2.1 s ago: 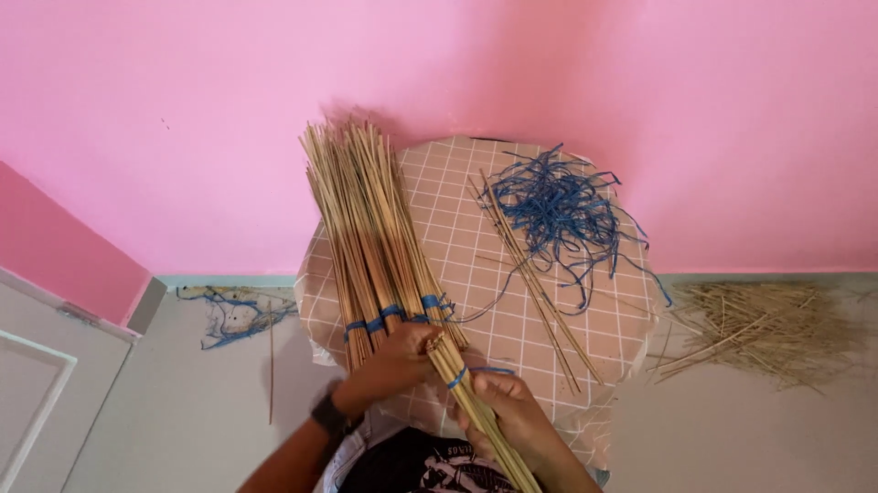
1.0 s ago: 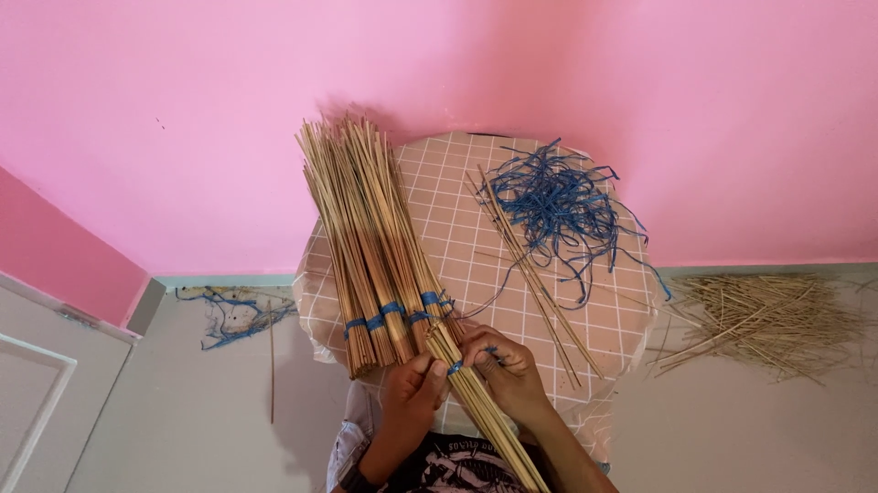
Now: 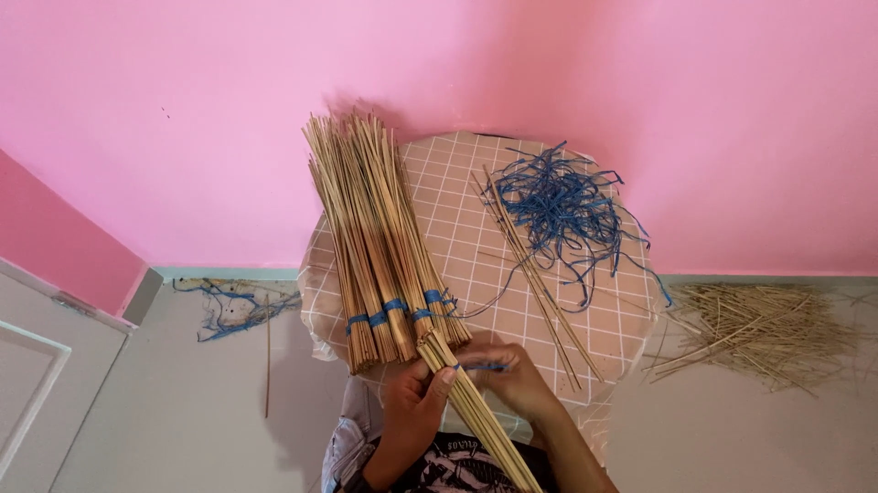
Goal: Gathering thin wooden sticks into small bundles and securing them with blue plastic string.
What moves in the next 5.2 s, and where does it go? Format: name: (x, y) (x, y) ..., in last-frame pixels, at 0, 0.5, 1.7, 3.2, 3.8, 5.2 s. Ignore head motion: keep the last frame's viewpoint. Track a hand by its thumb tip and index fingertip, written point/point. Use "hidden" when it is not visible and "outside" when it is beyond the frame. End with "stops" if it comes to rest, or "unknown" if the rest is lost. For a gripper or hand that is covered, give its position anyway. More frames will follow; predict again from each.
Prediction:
bundle of thin wooden sticks: (486, 427) (496, 418) (479, 434) (486, 450) (526, 404) (497, 417)
blue plastic string: (466, 366) (464, 362) (453, 378) (470, 420) (492, 336) (446, 339)
left hand: (451, 375)/(460, 374) (442, 373)/(439, 403) (436, 395)/(409, 426) (460, 390)/(464, 405) (478, 358)/(482, 345) (449, 347)/(446, 318)
right hand: (462, 376)/(455, 364) (472, 344)/(469, 354) (448, 381)/(449, 384) (471, 400)/(477, 402) (499, 321)/(497, 323) (450, 339)/(460, 303)

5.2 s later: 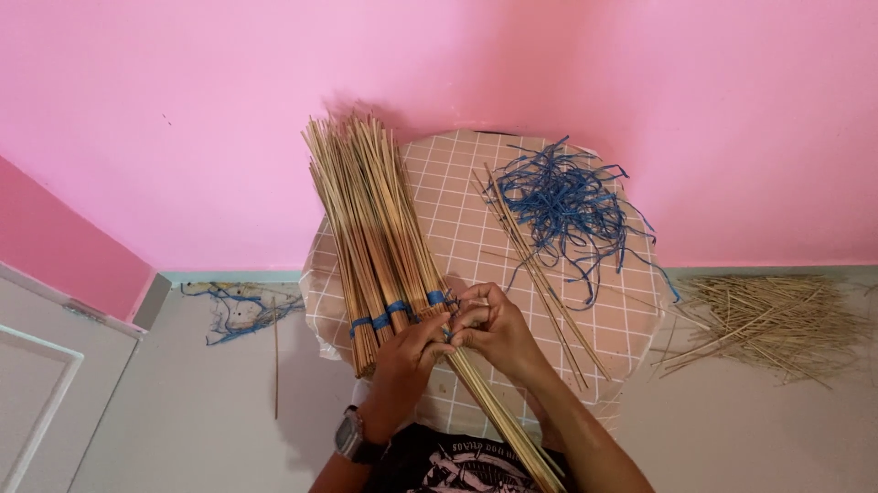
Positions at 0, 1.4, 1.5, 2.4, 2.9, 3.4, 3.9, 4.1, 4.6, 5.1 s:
left hand: (450, 345)/(447, 315) (454, 325)/(448, 332) (434, 315)/(447, 317) (440, 352)/(443, 342) (450, 330)/(454, 336) (452, 328)/(453, 336) (438, 330)/(430, 327) (438, 335)/(435, 333) (437, 351)/(442, 341) (434, 352)/(442, 342)
right hand: (451, 337)/(460, 301) (440, 340)/(447, 328) (439, 343)/(445, 330) (448, 342)/(446, 334) (444, 343)/(446, 324) (444, 348)/(444, 320) (442, 338)/(437, 327) (446, 336)/(439, 335) (449, 337)/(444, 339) (450, 339)/(445, 342)

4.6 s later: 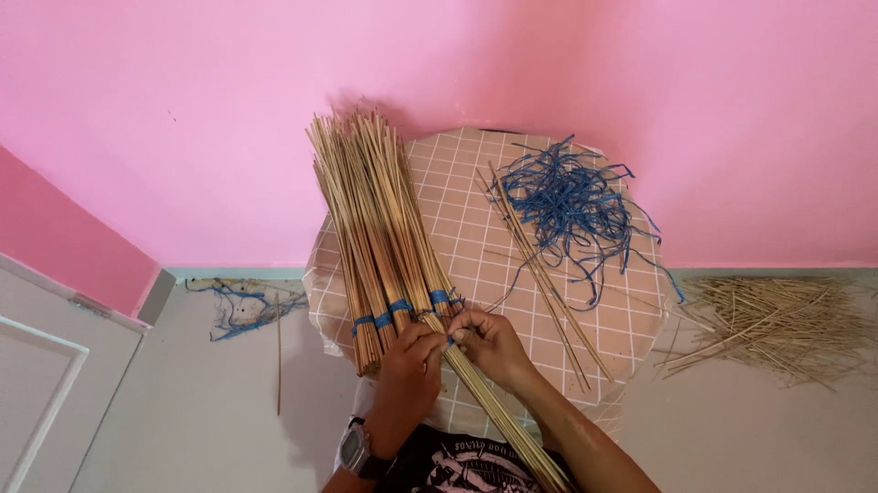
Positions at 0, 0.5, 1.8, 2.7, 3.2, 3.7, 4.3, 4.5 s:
left hand: (441, 351)/(447, 341) (438, 351)/(446, 341) (440, 345)/(445, 340) (436, 330)/(434, 337) (433, 344)/(440, 338) (443, 346)/(445, 336) (449, 337)/(445, 344) (453, 332)/(449, 339)
right hand: (453, 336)/(449, 339) (455, 338)/(450, 342) (444, 340)/(441, 330) (447, 340)/(451, 331) (454, 348)/(464, 337) (459, 334)/(450, 324) (457, 333)/(463, 335) (469, 324)/(469, 324)

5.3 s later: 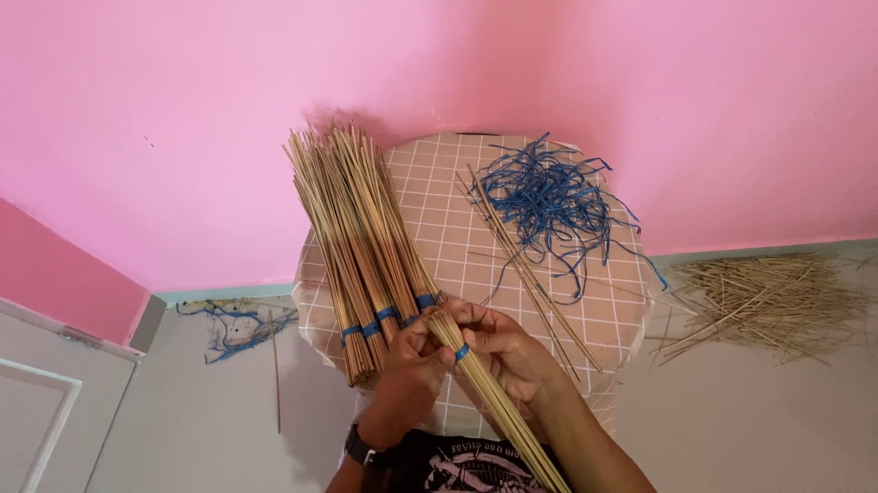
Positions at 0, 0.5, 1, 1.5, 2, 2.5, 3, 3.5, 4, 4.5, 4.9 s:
bundle of thin wooden sticks: (503, 411) (492, 407) (497, 421) (502, 437) (548, 435) (672, 394) (664, 381) (678, 383) (663, 381) (663, 385) (656, 382)
blue plastic string: (461, 352) (449, 346) (455, 371) (472, 413) (518, 392) (684, 314) (671, 315) (688, 327) (670, 329) (670, 331) (663, 327)
left hand: (457, 357)/(460, 316) (439, 345)/(459, 338) (457, 385)/(454, 365) (464, 432)/(462, 398) (489, 340)/(480, 347) (471, 309)/(472, 311) (486, 193)/(480, 158) (528, 213)/(542, 215) (525, 216)/(551, 219) (544, 183)/(552, 181) (508, 169)/(508, 169)
right hand: (467, 338)/(464, 319) (467, 373)/(458, 320) (469, 357)/(457, 368) (477, 400)/(458, 414) (530, 385)/(507, 380) (702, 306)/(677, 308) (690, 309)/(667, 310) (705, 320)/(681, 320) (686, 322)/(663, 324) (687, 325)/(663, 326) (679, 320)/(659, 323)

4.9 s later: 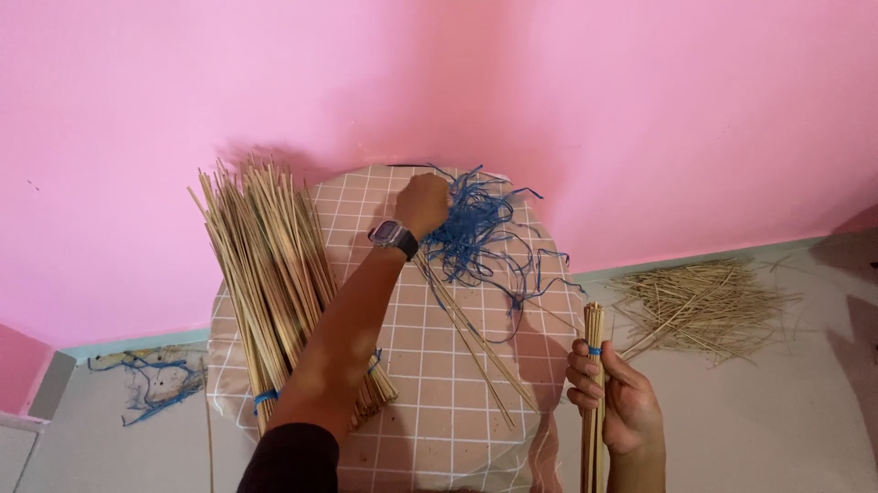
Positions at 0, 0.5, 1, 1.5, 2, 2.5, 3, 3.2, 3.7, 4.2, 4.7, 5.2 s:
bundle of thin wooden sticks: (593, 408) (586, 412) (583, 410) (576, 411) (573, 416) (571, 418) (558, 419) (552, 409) (467, 423) (470, 417) (463, 421) (449, 431)
blue plastic string: (594, 352) (583, 355) (583, 352) (572, 350) (569, 352) (567, 357) (543, 354) (533, 328) (421, 341) (431, 329) (420, 340) (400, 353)
blue plastic string: hidden hidden hidden hidden hidden hidden (452, 152) (464, 192) (390, 324) (370, 336) (343, 363) (369, 352)
left hand: (440, 202)/(440, 202) (454, 170)/(467, 151) (482, 287)/(496, 271) (479, 155)/(473, 179) (490, 236)/(490, 235) (475, 188)/(477, 192) (456, 142)/(454, 154) (462, 185)/(470, 182) (378, 327)/(389, 327) (326, 362)/(339, 361) (323, 371)/(324, 340) (365, 369)/(368, 345)
right hand: (608, 343)/(589, 348) (599, 345)/(578, 351) (597, 344)/(578, 351) (586, 340)/(567, 348) (584, 342)/(565, 350) (583, 348)/(563, 355) (558, 344)/(534, 349) (549, 312)/(516, 317) (435, 321)/(410, 330) (443, 312)/(417, 307) (433, 328)/(410, 318) (410, 344)/(386, 328)

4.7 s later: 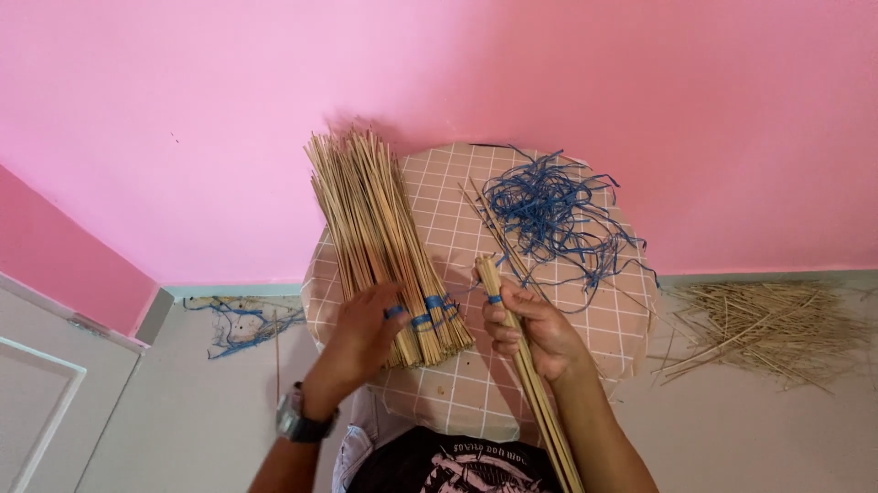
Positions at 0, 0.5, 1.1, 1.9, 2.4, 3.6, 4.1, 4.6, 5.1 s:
bundle of thin wooden sticks: (528, 378) (517, 382) (502, 379) (503, 384) (504, 382) (518, 386) (529, 383) (522, 382) (512, 379)
blue plastic string: (494, 299) (477, 306) (465, 309) (468, 314) hidden hidden (497, 317) (491, 321) (482, 322)
blue plastic string: (423, 308) (456, 296) (469, 305) (470, 308) (470, 308) (486, 315) (486, 321) (475, 325) (456, 317)
left hand: (406, 311)/(406, 286) (451, 310)/(455, 290) (460, 318)/(463, 308) (458, 323)/(459, 308) (461, 318)/(460, 310) (474, 325)/(477, 314) (480, 329)/(477, 325) (469, 330)/(469, 333) (473, 326)/(468, 314)
right hand: (508, 288)/(486, 277) (489, 298)/(466, 282) (475, 309)/(466, 306) (476, 312)/(466, 303) (475, 311)/(456, 298) (492, 306)/(480, 326) (510, 304)/(498, 313) (506, 306)/(500, 307) (494, 320)/(494, 313)

